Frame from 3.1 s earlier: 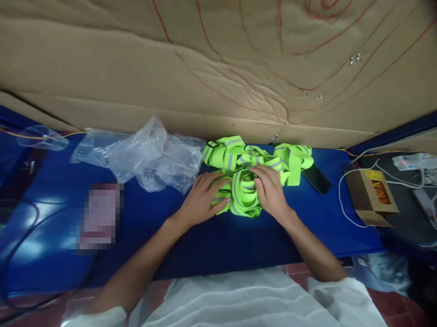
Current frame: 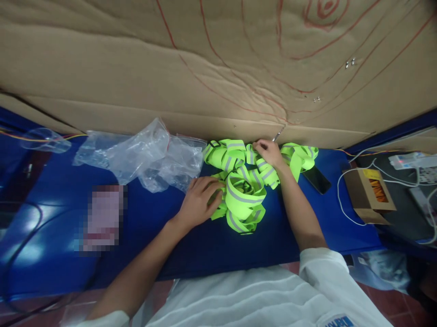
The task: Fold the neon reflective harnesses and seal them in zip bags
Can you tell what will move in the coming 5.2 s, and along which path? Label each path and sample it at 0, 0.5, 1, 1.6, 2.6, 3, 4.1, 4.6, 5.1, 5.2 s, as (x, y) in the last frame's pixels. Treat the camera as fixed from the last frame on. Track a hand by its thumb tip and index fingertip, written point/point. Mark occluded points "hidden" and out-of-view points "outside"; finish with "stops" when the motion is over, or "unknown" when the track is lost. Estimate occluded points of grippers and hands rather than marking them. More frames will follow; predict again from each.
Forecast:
neon reflective harness with black buckle: (225, 153) (225, 153) (225, 153) (225, 153) (225, 153) (232, 148) (191, 122) (250, 129) (312, 164) (279, 167)
neon reflective harness: (243, 202) (243, 201) (242, 204) (245, 205) (289, 148) (284, 144) (282, 162) (282, 162) hidden hidden
neon reflective harness: (265, 168) (265, 170) (265, 170) (265, 170) (262, 167) (246, 187) (246, 187) (246, 187) (249, 170) (244, 179)
neon reflective harness: (299, 158) (299, 158) (299, 158) (284, 140) (304, 163) (302, 161) stops
left hand: (220, 192)/(224, 188) (220, 192)/(224, 188) (235, 226)/(236, 183) (238, 223)/(239, 183) (273, 143)/(296, 123) (246, 173)/(243, 139) (158, 102)/(146, 81) (111, 73)/(97, 70) (253, 181)/(260, 151) (255, 176)/(257, 157)
right hand: (253, 143)/(255, 151) (254, 146)/(256, 152) (273, 157)/(294, 138) (294, 127)/(297, 124) (285, 174)/(317, 146) (267, 172)/(283, 149) (226, 157)/(222, 123) unknown

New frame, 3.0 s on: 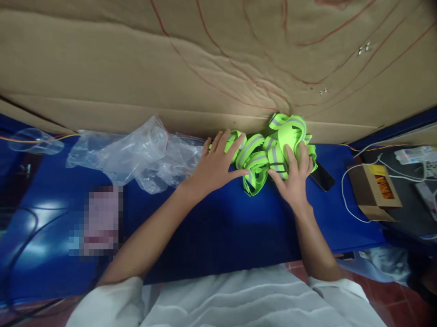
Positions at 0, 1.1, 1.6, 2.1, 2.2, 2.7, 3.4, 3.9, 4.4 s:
neon reflective harness with black buckle: (232, 145) (186, 119) (251, 126) (319, 163) (282, 166) (262, 170) (269, 180) (274, 191) (255, 247)
neon reflective harness: (287, 141) (274, 175) stops
neon reflective harness: (254, 163) (254, 163) (254, 163) (250, 168) (245, 177) (230, 149) (203, 187) (193, 209) (187, 293)
left hand: (247, 172)/(243, 135) (143, 96)/(128, 71) (89, 63)/(70, 59) (254, 180)/(262, 149) (257, 174)/(258, 155) (236, 121)/(231, 119) (189, 140)/(185, 115) (226, 169)/(230, 148) (265, 212)/(258, 165)
right hand: (268, 170)/(285, 146) (226, 157)/(221, 120) unknown

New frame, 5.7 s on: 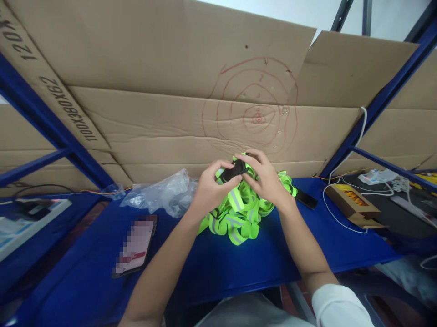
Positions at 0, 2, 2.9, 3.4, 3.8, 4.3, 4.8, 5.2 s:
neon reflective harness with black buckle: (236, 200) (234, 153) (234, 251) (253, 249) (252, 250) (251, 247) (247, 202) (235, 185)
left hand: (239, 177)/(234, 170) (70, 102)/(79, 109) unknown
right hand: (243, 173)/(234, 157) (398, 166)/(395, 165) (368, 225)/(371, 210) (271, 240)/(256, 221) (264, 238)/(255, 220) (259, 229)/(249, 214) (255, 169)/(248, 135) (242, 175)/(243, 141)

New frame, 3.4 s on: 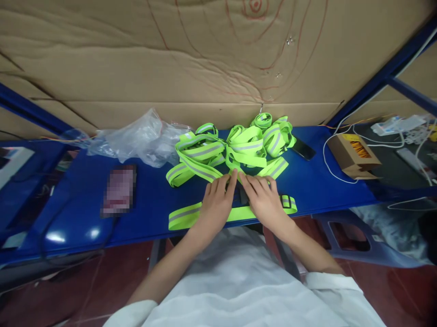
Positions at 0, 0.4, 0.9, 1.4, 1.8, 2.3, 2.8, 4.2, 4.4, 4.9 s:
neon reflective harness with black buckle: (236, 198) (234, 199) (233, 196) (219, 150) (203, 125) (208, 127) (212, 133) (206, 148) (207, 148) (217, 145)
left hand: (224, 191)/(236, 172) (225, 190)/(232, 171) (238, 188)/(240, 161) (227, 108)/outside (179, 51)/(160, 11) (203, 76)/(203, 60) (225, 103)/(216, 83) (227, 126)/(225, 97) (228, 129)/(228, 105) (241, 125)/(241, 104)
right hand: (255, 190)/(241, 172) (248, 188)/(240, 171) (244, 180)/(234, 164) (234, 96)/(214, 1) (213, 108)/(218, 41) (202, 82)/(211, 88) (207, 90)/(214, 86) (204, 122)/(194, 88) (208, 105)/(198, 92) (221, 81)/(222, 80)

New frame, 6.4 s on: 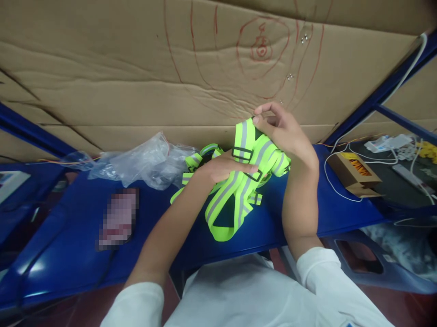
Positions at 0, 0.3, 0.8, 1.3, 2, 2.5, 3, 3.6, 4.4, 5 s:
neon reflective harness with black buckle: (242, 174) (234, 172) (230, 162) (237, 159) (228, 166) (234, 147) (225, 153) (231, 150) (236, 148) (224, 157)
left hand: (262, 172)/(262, 159) (252, 167)/(252, 149) (247, 163)/(249, 152) (250, 168)/(252, 157) (247, 161)/(247, 151) (249, 167)/(249, 155) (248, 165)/(243, 158) (243, 167)/(251, 158) (243, 172)/(246, 151) (243, 170)/(244, 160)
right hand: (248, 118)/(251, 117) (245, 123)/(235, 138) (227, 138)/(226, 132) (243, 119)/(237, 117) (227, 157)/(217, 135) (236, 123)/(239, 112) (223, 158)/(218, 139) (226, 146)/(221, 106) (232, 126)/(237, 137) (220, 143)/(217, 125)

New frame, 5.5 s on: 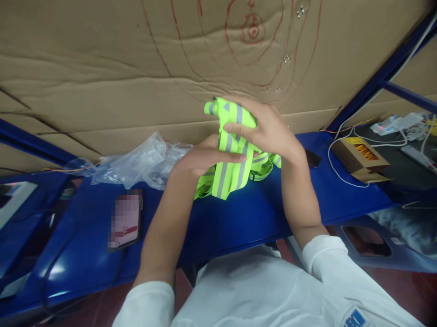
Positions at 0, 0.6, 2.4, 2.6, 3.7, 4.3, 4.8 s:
neon reflective harness with black buckle: (234, 141) (232, 145) (254, 81) (218, 90) (238, 87) (205, 131) (222, 128)
clear plastic zip bag: (137, 161) (137, 161) (137, 161) (137, 161) (150, 152) (163, 153) (161, 113)
left hand: (253, 159)/(252, 142) (240, 166)/(237, 149) (225, 121)/(215, 102) (216, 98)/(224, 83) (173, 148)/(155, 131) (179, 127)/(182, 129) (218, 121)/(215, 121)
right hand: (226, 124)/(220, 97) (232, 105)/(228, 123) (255, 81)/(262, 55) (225, 96)/(229, 66) (231, 93)/(242, 70) (195, 132)/(202, 126) (213, 125)/(212, 115)

